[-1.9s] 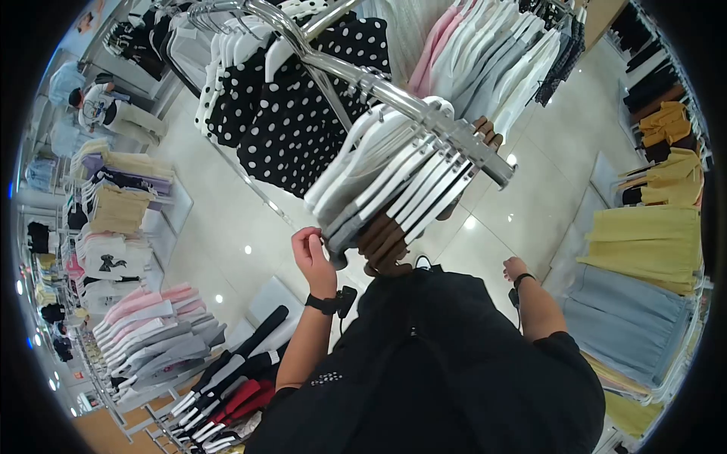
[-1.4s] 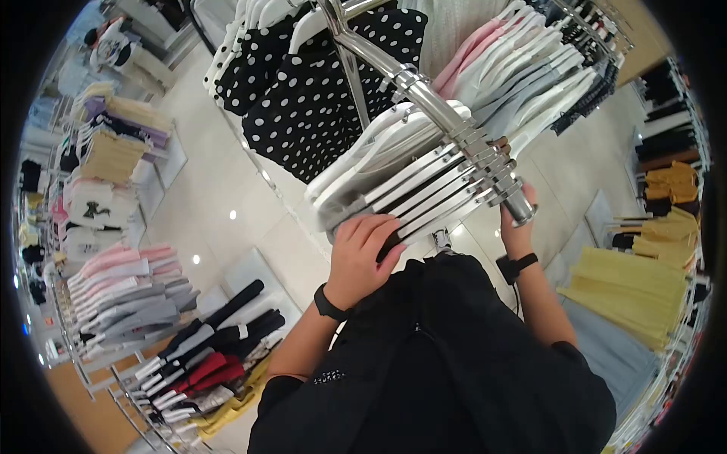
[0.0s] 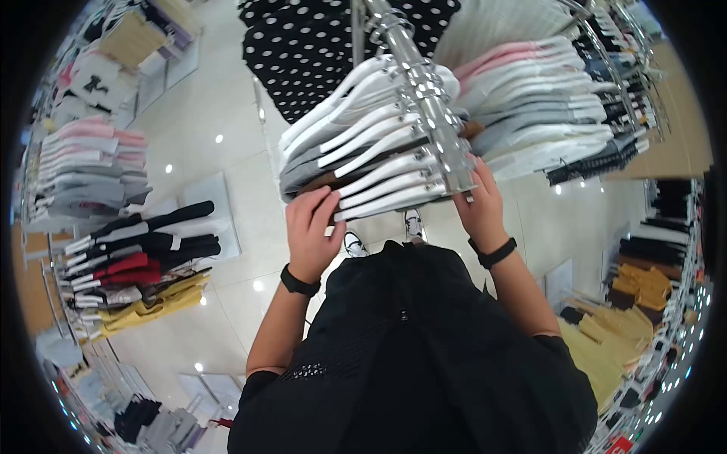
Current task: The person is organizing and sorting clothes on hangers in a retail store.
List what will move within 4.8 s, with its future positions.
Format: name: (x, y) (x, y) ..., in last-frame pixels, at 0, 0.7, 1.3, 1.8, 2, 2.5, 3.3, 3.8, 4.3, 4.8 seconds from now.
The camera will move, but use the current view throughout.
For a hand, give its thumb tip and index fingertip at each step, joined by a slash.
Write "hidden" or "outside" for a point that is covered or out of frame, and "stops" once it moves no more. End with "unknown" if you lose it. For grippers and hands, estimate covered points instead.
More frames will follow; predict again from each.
bunch of white tops on hangers: (352, 102) (348, 95) (479, 82) (549, 172) (562, 203) (499, 207) (420, 189) (433, 173) (434, 177) (445, 187)
bunch of gray tops on hangers: (341, 145) (341, 145) (341, 145) (341, 145) (341, 145) (341, 145) (341, 145) (364, 83) (360, 65) (382, 61)
left hand: (341, 220)/(341, 196) (371, 207)/(356, 174) (360, 192)/(348, 161) (350, 166)/(344, 135) (347, 145)/(340, 116) (354, 150)/(345, 123) (373, 209)/(361, 181) (380, 199)/(370, 171) (374, 199)/(364, 168) (384, 205)/(377, 175)
right hand: (454, 191)/(457, 164) (420, 98)/(417, 86) (530, 115)/(534, 107) (576, 192)/(582, 183) (598, 228)/(602, 216) (549, 215)/(550, 194) (464, 180)/(447, 155) (426, 82)/(417, 66) (416, 99)/(418, 86) (417, 70)/(422, 77)

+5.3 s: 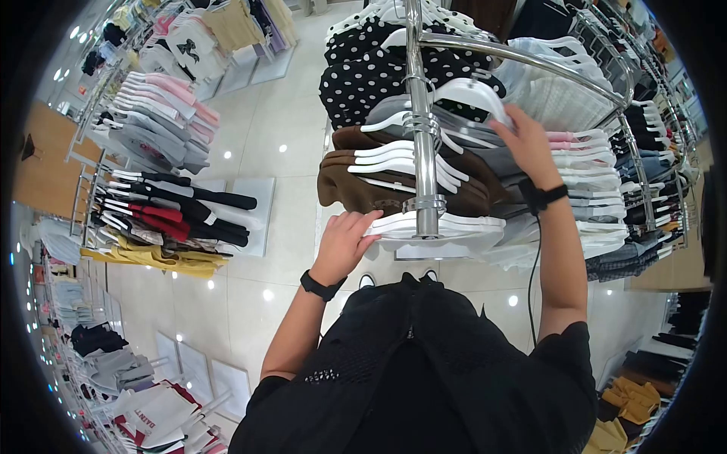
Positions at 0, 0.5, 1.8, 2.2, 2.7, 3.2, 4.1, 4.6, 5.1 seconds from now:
bunch of white tops on hangers: (437, 233) (443, 233) (390, 238) (398, 236) (416, 238) (444, 237) (440, 235) (439, 241) (427, 245)
bunch of gray tops on hangers: (454, 125) (549, 197) (367, 203) (379, 206) (419, 204) (449, 213) (450, 216) (453, 218) (450, 224)
brown short-sleeved top on hanger: hidden hidden (399, 174) (399, 174) (399, 174) (384, 160) (449, 143) (527, 180) (557, 260)
brown short-sleeved top on hanger: hidden hidden (399, 162) (399, 162) (399, 162) (390, 148) (448, 129) (525, 168) (567, 251)
left hand: (379, 238)/(379, 212) (378, 233)/(383, 211) (367, 246)/(376, 224) (366, 247)/(376, 224) (390, 219)/(389, 184) (388, 214)/(392, 200) (379, 218)/(380, 199) (385, 221)/(390, 198) (385, 221)/(398, 202)
right hand: (491, 124)/(502, 115) (598, 210)/(607, 197) (445, 233)/(441, 219) (477, 239)/(479, 224) (481, 229)/(481, 220) (435, 183)/(438, 159) (471, 117)/(478, 109) (581, 164)/(585, 157) (625, 271)/(633, 262)

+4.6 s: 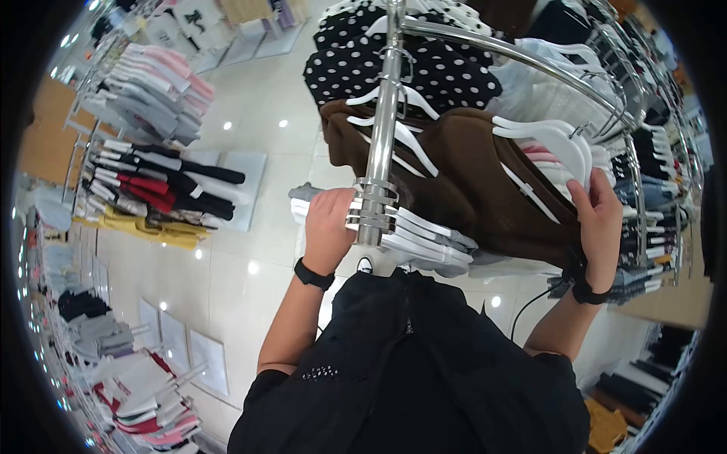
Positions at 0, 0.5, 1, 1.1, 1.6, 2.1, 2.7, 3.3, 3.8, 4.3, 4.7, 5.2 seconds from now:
bunch of white tops on hangers: (398, 246) (386, 250) (387, 255) (386, 254) (376, 240) (385, 243) (392, 244) (388, 243) (378, 243) stops
bunch of gray tops on hangers: (409, 227) (391, 231) (394, 243) (396, 243) (389, 231) (399, 226) (411, 221) (393, 220) (365, 213) stops
brown short-sleeved top on hanger: (511, 191) (525, 284) (471, 244) (435, 221) (362, 172) stops
brown short-sleeved top on hanger: (513, 176) (543, 273) (492, 232) (461, 210) (394, 163) (496, 194) (526, 216) (448, 141) (465, 144) (505, 166) (498, 184) (425, 150)
left hand: (350, 216)/(355, 193) (349, 216)/(363, 199) (350, 224)/(365, 205) (352, 225)/(366, 205) (354, 229)/(362, 198) (356, 223)/(365, 198) (360, 220)/(369, 200) (358, 223)/(368, 197) (344, 236)/(354, 190) (334, 150)/(343, 128) (341, 180)/(353, 175) (333, 189)/(345, 186)
right hand: (572, 184)/(579, 177) (601, 314)/(612, 305) (502, 241)/(516, 217) (476, 217)/(486, 189) (422, 176)/(422, 169) (528, 163)/(531, 152) (574, 180)/(583, 179) (443, 106)/(448, 101) (492, 115)/(495, 107) (566, 144)/(562, 136) (541, 155)/(541, 149) (468, 122)/(475, 112)

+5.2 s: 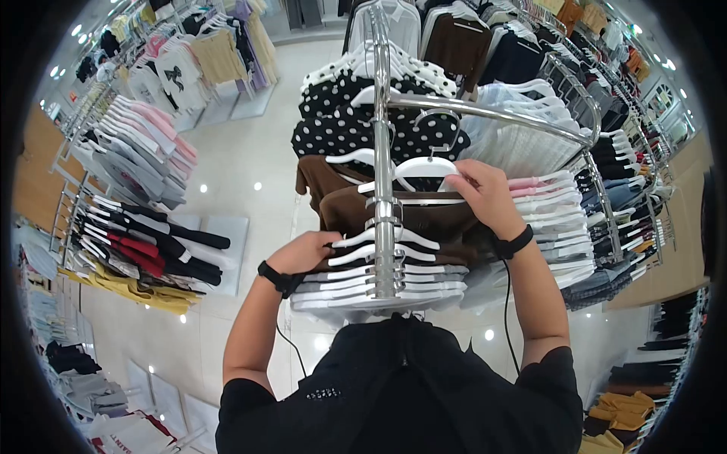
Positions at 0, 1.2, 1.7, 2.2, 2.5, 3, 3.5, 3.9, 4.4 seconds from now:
bunch of white tops on hangers: (381, 300) (385, 296) (396, 286) (340, 292) (340, 292) (340, 292) hidden hidden hidden
bunch of gray tops on hangers: (381, 278) (384, 272) (393, 264) (350, 278) (350, 278) (350, 278) hidden hidden hidden
brown short-sleeved top on hanger: (409, 207) (357, 217) (357, 217) (357, 217) (357, 217) hidden hidden hidden hidden
left hand: (332, 251)/(342, 247) (337, 310)/(326, 260) (343, 299)/(331, 261) (250, 267)/(250, 246) (230, 243)/(234, 236) (243, 168)/(244, 172) (266, 125)/(266, 129) (330, 59)/(331, 63) (369, 9)/(369, 7)
right hand: (448, 180)/(452, 170) (448, 274)/(447, 265) (470, 271)/(471, 256) (352, 312)/(357, 303) (331, 288)/(338, 284) unknown

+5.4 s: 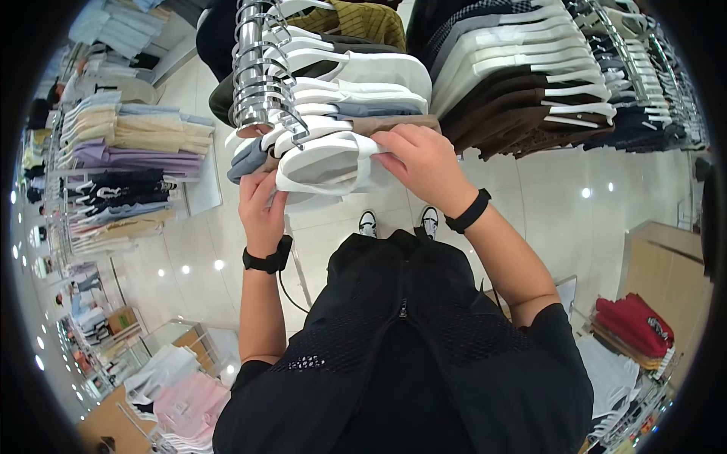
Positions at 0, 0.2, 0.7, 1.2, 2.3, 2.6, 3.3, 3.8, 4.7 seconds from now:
white collared shirt on hanger: (329, 168) (344, 160) (503, 165) (545, 164) (292, 147) (301, 156) stops
tan shirt on hanger: (363, 125) (363, 125) (331, 153) (361, 201) (343, 176) (342, 172) (317, 179) stops
dark brown long-sleeved top on hanger: (534, 134) (534, 134) (534, 134) (534, 134) (534, 134) (534, 134) (534, 134) (529, 120) (586, 139)
dark brown long-sleeved top on hanger: (523, 113) (523, 113) (523, 113) (523, 113) (523, 113) (523, 113) (523, 113) (523, 113) (594, 104)
left hand: (284, 186)/(278, 171) (281, 185)/(275, 168) (279, 148)/(268, 138) (333, 218)/(332, 210) (290, 172)/(280, 159) (282, 172)/(269, 161) (467, 178)/(480, 163) (545, 117)/(550, 97) (559, 110)/(556, 97)
right hand: (381, 158)/(377, 139) (406, 147)/(400, 131) (582, 177)/(590, 164) (645, 170)/(655, 152) (390, 165)/(375, 138) (379, 158)/(365, 138) (568, 164)/(569, 158) (602, 128)/(610, 113) (645, 132)/(648, 124)

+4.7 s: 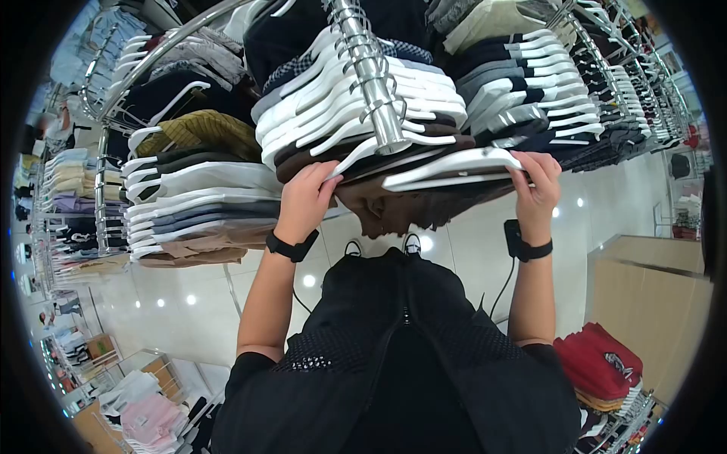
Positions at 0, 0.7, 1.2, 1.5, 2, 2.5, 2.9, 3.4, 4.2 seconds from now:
dark brown long-sleeved top on hanger: (443, 187) (556, 184) (554, 174) (480, 175) (388, 192) (388, 181) (393, 154) (379, 150) (379, 150)
dark brown long-sleeved top on hanger: (381, 159) (362, 206) (424, 251) (425, 263) (394, 244) (385, 210) (390, 203) (385, 182) (374, 181)
left hand: (337, 180)/(334, 165) (307, 207)/(309, 193) (377, 254)/(390, 240) (374, 268)/(387, 256) (333, 250)/(335, 237) (328, 219)/(330, 205) (325, 206)/(324, 190) (334, 191)/(330, 180) (295, 160)/(299, 146)
right hand: (510, 166)/(513, 153) (639, 183)/(643, 178) (633, 172)/(640, 167) (557, 163)/(564, 152) (439, 169)/(436, 159) (433, 170)/(429, 159) (449, 149)/(443, 137) (444, 166)/(438, 146) (444, 139)/(437, 130)

